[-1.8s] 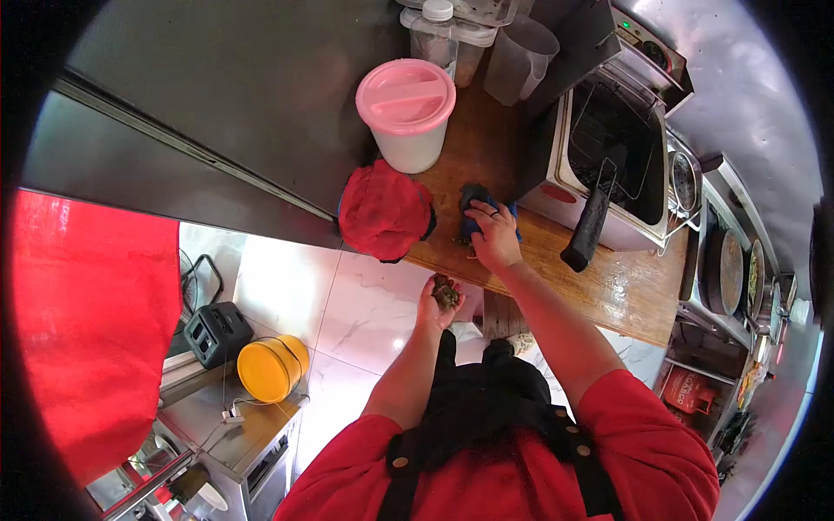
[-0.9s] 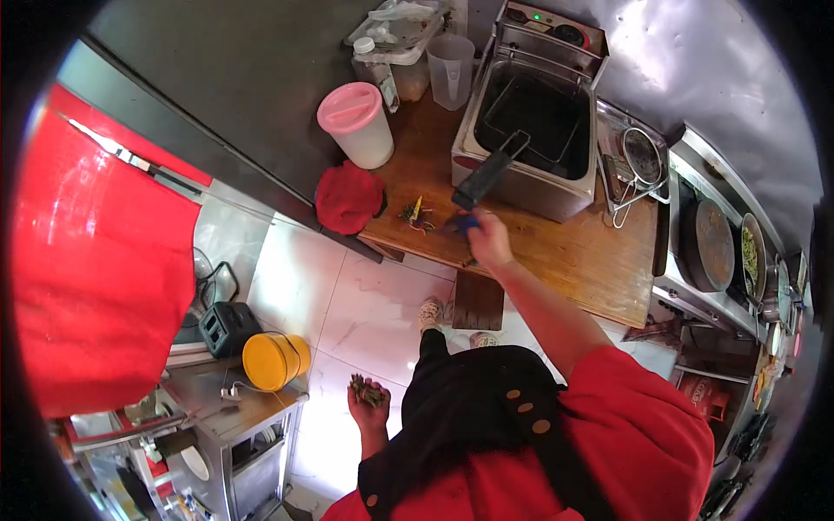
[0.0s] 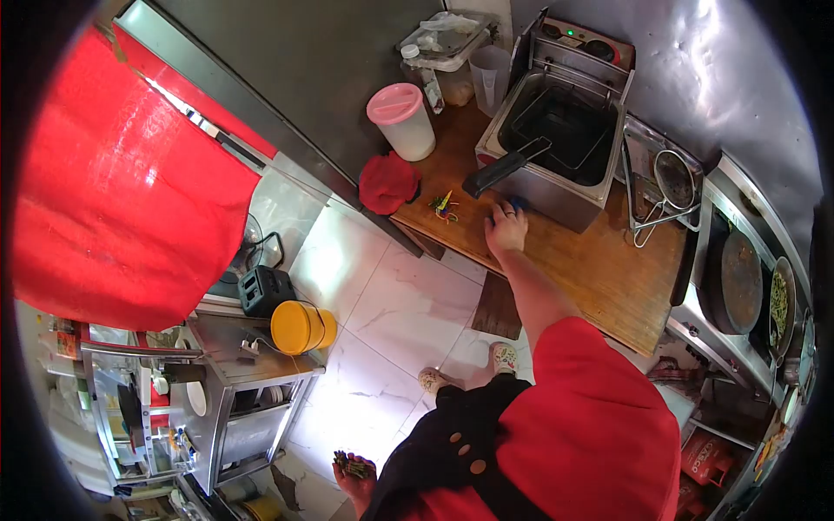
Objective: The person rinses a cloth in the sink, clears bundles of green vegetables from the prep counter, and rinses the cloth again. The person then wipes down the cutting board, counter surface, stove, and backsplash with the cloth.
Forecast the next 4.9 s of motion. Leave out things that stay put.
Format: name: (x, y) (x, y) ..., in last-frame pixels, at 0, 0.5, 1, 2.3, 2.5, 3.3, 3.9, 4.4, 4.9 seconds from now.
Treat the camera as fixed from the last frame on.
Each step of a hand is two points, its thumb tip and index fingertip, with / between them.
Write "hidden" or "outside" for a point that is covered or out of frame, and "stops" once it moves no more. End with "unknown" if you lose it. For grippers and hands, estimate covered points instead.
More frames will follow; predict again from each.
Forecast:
blue cleaning cloth: (513, 206) (504, 224) hidden hidden hidden (501, 229) (501, 229) (502, 201) (481, 254)
bundle of green vegetable stems: (353, 465) (344, 482) outside (206, 498) hidden hidden hidden hidden hidden
left hand: (330, 462)/(342, 456) (329, 486)/(331, 477) outside (206, 506)/(207, 500) (205, 500)/(207, 498) (280, 439)/(282, 439) (353, 340)/(356, 335) (381, 323)/(385, 318) (471, 256)/(488, 262)
right hand: (493, 221)/(502, 206) (451, 256)/(457, 235) (373, 380)/(374, 373) (292, 426)/(291, 421) (257, 457)/(260, 450) (409, 475)/(417, 471) (484, 449)/(497, 447) (493, 237)/(501, 211) (487, 264)/(487, 247)

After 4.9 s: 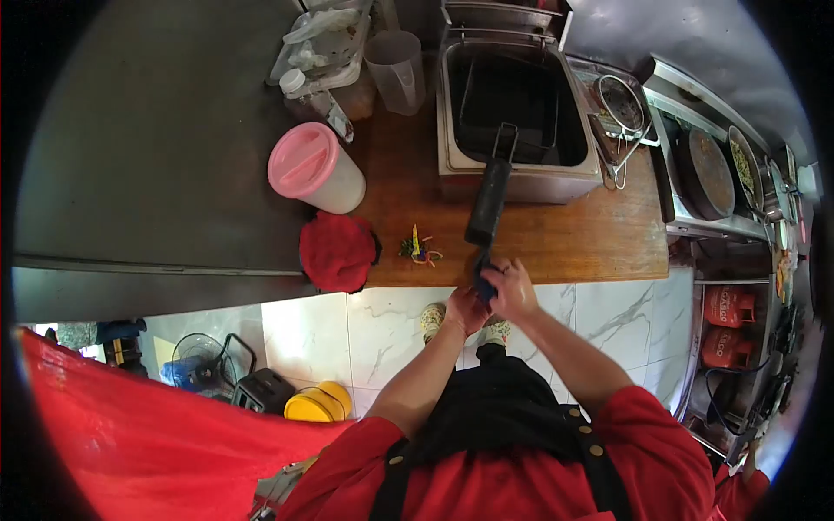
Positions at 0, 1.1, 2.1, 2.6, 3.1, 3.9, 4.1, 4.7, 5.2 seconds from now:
blue cleaning cloth: (486, 281) (410, 248) (414, 249) (401, 146) (387, 239) (391, 179) (393, 175) (387, 257) (541, 247)
small pile of green and yellow vegetable scraps: (417, 249) hidden (407, 294) (398, 296) (401, 294) (408, 296) (407, 297) (406, 301) (412, 297)
left hand: (467, 281)/(487, 278) (414, 273)/(447, 279) (404, 271)/(431, 274) (397, 276)/(426, 282) (399, 272)/(431, 278) (409, 277)/(437, 282) (409, 279)/(437, 284) (405, 281)/(425, 280) (407, 279)/(435, 282)
right hand: (498, 288)/(488, 270) (417, 256)/(397, 242) (417, 271)/(409, 248) (397, 153)/(400, 136) (396, 253)/(379, 242) (395, 189)/(397, 163) (399, 189)/(399, 168) (399, 271)/(394, 259) (508, 221)/(512, 211)

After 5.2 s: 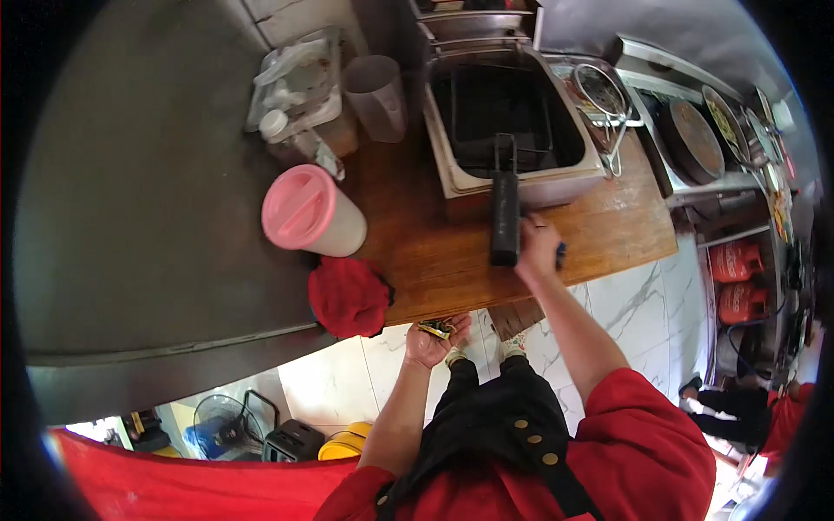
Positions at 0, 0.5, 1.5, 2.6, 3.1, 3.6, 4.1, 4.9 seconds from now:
blue cleaning cloth: (555, 251) (462, 297) (639, 157) (561, 311) (487, 520) outside outside outside
small pile of green and yellow vegetable scraps: (437, 328) (435, 330) (566, 325) (524, 447) outside outside outside hidden
left hand: (426, 310)/(456, 309) (429, 311)/(451, 309) (559, 315)/(578, 310) (516, 441)/(530, 426) outside outside outside outside
right hand: (518, 232)/(520, 222) (470, 305)/(460, 297) (618, 138)/(614, 129) (569, 318)/(563, 308) outside/(484, 520) outside outside outside

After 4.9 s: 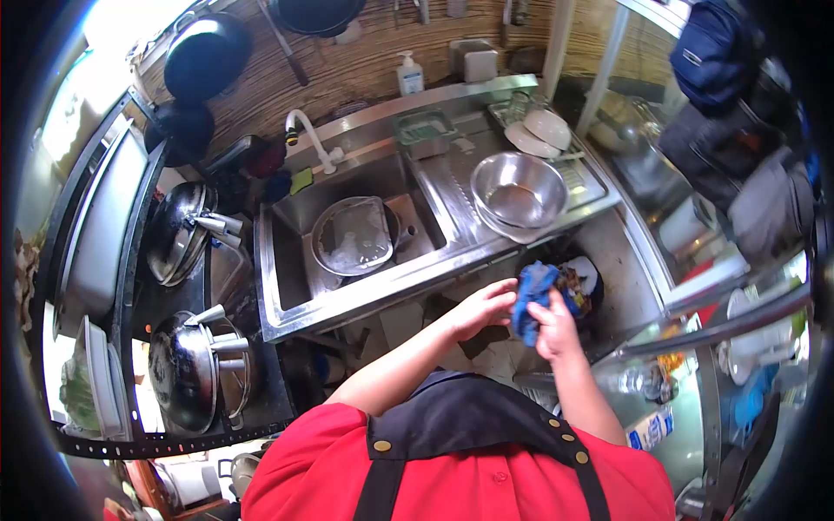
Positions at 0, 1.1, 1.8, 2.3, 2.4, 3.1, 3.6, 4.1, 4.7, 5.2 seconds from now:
blue cleaning cloth: (536, 300) hidden (341, 118) (342, 189) (340, 187) (317, 197) (316, 190) (292, 169) (308, 182) (321, 191)
left hand: (512, 294)/(515, 281) (316, 267)/(321, 265) (334, 118)/(345, 114) (328, 173)/(338, 179) (333, 178)/(336, 183) (301, 189)/(304, 186) (301, 174)/(306, 175) (283, 156)/(294, 153) (295, 160)/(303, 155) (299, 165)/(310, 165)
right hand: (532, 304)/(533, 282) (419, 148)/(423, 149) (335, 101)/(338, 101) (339, 166)/(339, 173) (334, 166)/(330, 173) (323, 167)/(319, 173) (312, 175)/(315, 182) (334, 147)/(336, 158) (315, 160)/(314, 161) (301, 164)/(305, 161)

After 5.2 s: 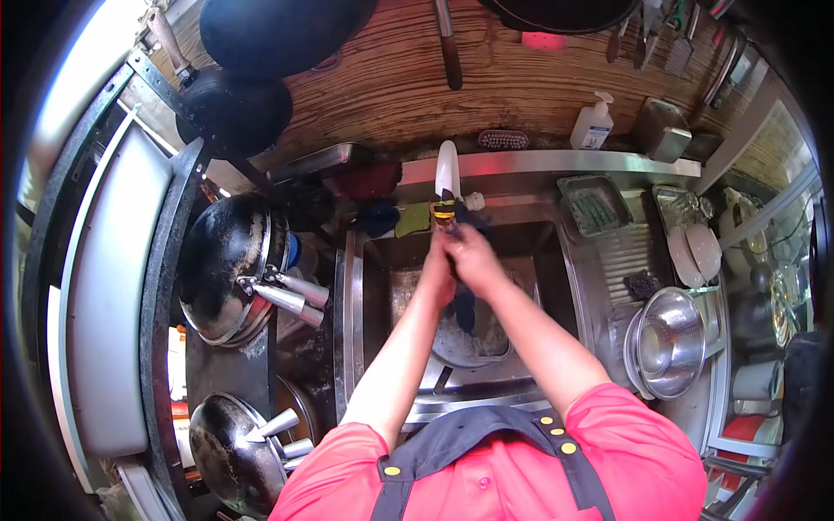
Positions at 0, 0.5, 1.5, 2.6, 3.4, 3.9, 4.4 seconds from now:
blue cleaning cloth: (463, 287) (458, 305) (455, 286) (463, 272) (464, 278) (472, 261) (456, 268)
left hand: (431, 227)/(447, 230) (425, 235)/(454, 220) (457, 261)/(462, 257) (459, 230)/(457, 225) (437, 226)/(453, 231) (489, 265)/(486, 256) (459, 223)/(452, 235)
right hand: (443, 240)/(444, 228) (427, 233)/(438, 215) (443, 239)/(441, 245) (452, 267)/(450, 239) (464, 258)/(455, 260) (436, 277)/(434, 274) (438, 289)/(439, 270)

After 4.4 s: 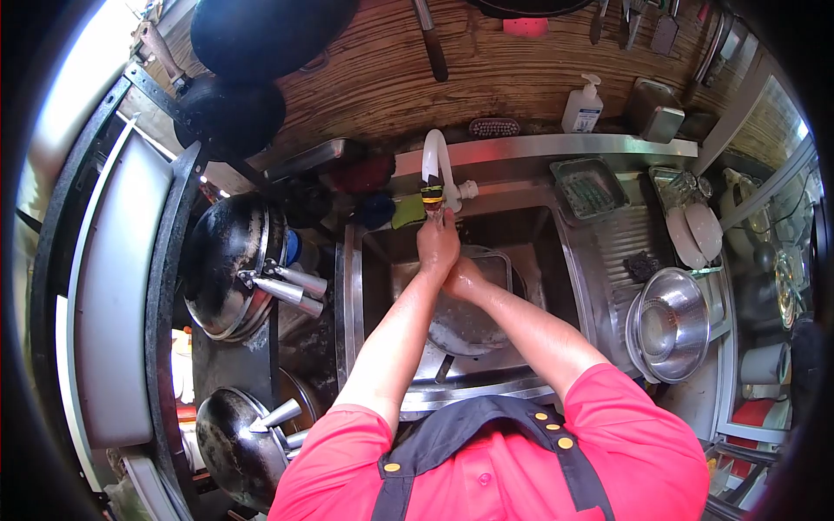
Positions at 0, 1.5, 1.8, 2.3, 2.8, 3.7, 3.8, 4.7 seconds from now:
blue cleaning cloth: (451, 255) (450, 255) (457, 281) (454, 317) (479, 335) outside outside hidden
left hand: (451, 210)/(446, 222) (451, 234)/(453, 225) (465, 286)/(465, 278) (444, 280)/(453, 289) (448, 326)/(452, 318) outside outside outside
right hand: (435, 277)/(435, 259) (474, 221)/(449, 229) (439, 302)/(437, 300) (450, 338)/(461, 336) (479, 360)/(469, 347) outside outside outside

